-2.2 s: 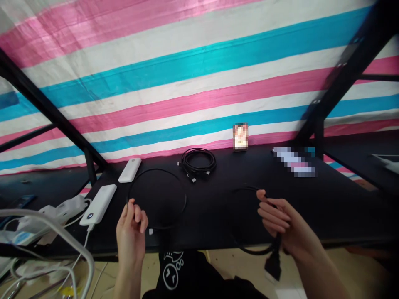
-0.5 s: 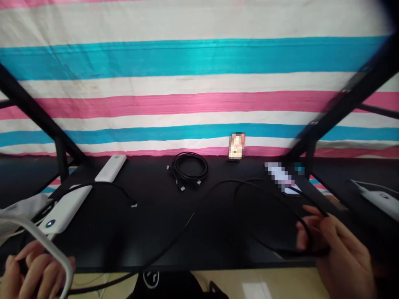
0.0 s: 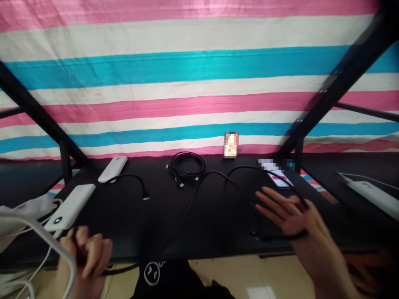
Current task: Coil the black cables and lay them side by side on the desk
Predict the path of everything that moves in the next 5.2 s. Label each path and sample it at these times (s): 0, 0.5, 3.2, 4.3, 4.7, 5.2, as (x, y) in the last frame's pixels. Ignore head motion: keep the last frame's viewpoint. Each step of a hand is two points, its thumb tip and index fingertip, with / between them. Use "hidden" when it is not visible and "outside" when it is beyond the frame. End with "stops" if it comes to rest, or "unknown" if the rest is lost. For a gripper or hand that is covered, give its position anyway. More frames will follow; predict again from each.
tightly coiled black cable bundle: (187, 167) (187, 167) (187, 167) (187, 167) (182, 166) (167, 166)
long black cable: (196, 195) (213, 229) (205, 240) (187, 158) (182, 160) (167, 162)
left hand: (70, 239)/(83, 250) (168, 234)/(176, 233) (187, 231)/(184, 237) (170, 164)/(169, 173) (188, 174)/(185, 163) (172, 178)/(173, 171)
right hand: (308, 207)/(290, 204) (238, 229)/(226, 195) (217, 219)/(217, 209) (204, 165)/(207, 162) (197, 170)/(196, 168) (196, 173)/(193, 170)

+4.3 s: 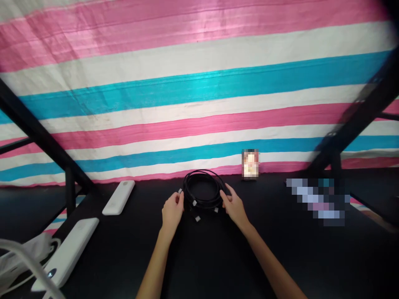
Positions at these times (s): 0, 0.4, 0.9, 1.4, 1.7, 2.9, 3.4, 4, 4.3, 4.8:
tightly coiled black cable bundle: (203, 193) (197, 194) (178, 194) (152, 198) stops
long black cable: (203, 186) (198, 190) (180, 191) (153, 195) stops
left hand: (183, 192)/(182, 204) (205, 206)/(201, 192) (185, 208)/(185, 199) (170, 208)/(164, 191) (210, 223)/(210, 203) (216, 229)/(219, 211) (215, 228)/(218, 211) (180, 201)/(184, 199) (188, 205)/(191, 207) (199, 215)/(203, 214)
right hand: (221, 191)/(224, 186) (214, 198)/(212, 193) (213, 202)/(208, 197) (213, 207)/(207, 205) (212, 207)/(207, 205) (213, 209)/(207, 206) (213, 210)/(206, 205) (212, 209)/(207, 206) (211, 210)/(208, 207) (209, 211)/(211, 212)

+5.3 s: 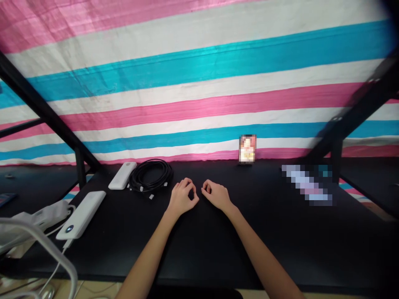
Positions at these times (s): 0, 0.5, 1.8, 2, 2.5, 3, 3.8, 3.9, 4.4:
left hand: (194, 193)/(196, 193) (193, 193)/(195, 195) (193, 192)/(196, 195) (185, 185)/(189, 185) (167, 179)/(163, 175) (173, 180)/(164, 179) (147, 164)/(145, 165) (154, 172)/(149, 171) (160, 180)/(155, 181)

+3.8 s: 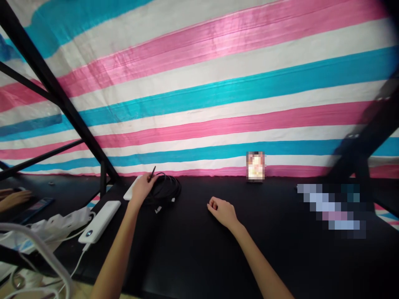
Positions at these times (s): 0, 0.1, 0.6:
left hand: (158, 178)/(156, 178) (164, 185)/(159, 184) (168, 193)/(164, 194)

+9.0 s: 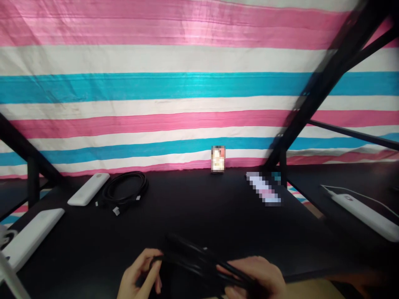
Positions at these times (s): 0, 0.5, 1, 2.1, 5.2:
long black cable: (193, 262) (178, 248) (160, 233) (169, 196) (179, 292)

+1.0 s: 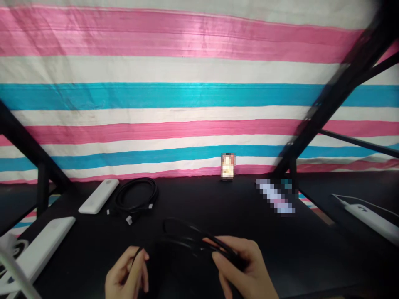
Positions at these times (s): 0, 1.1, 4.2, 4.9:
long black cable: (186, 249) (185, 206) outside (230, 284)
left hand: (148, 250)/(151, 260) (154, 211)/(158, 211) (185, 279)/(183, 283) (188, 265)/outside
right hand: (212, 254)/(205, 243) (204, 194)/(197, 192) outside/(227, 270) (282, 285)/(271, 284)

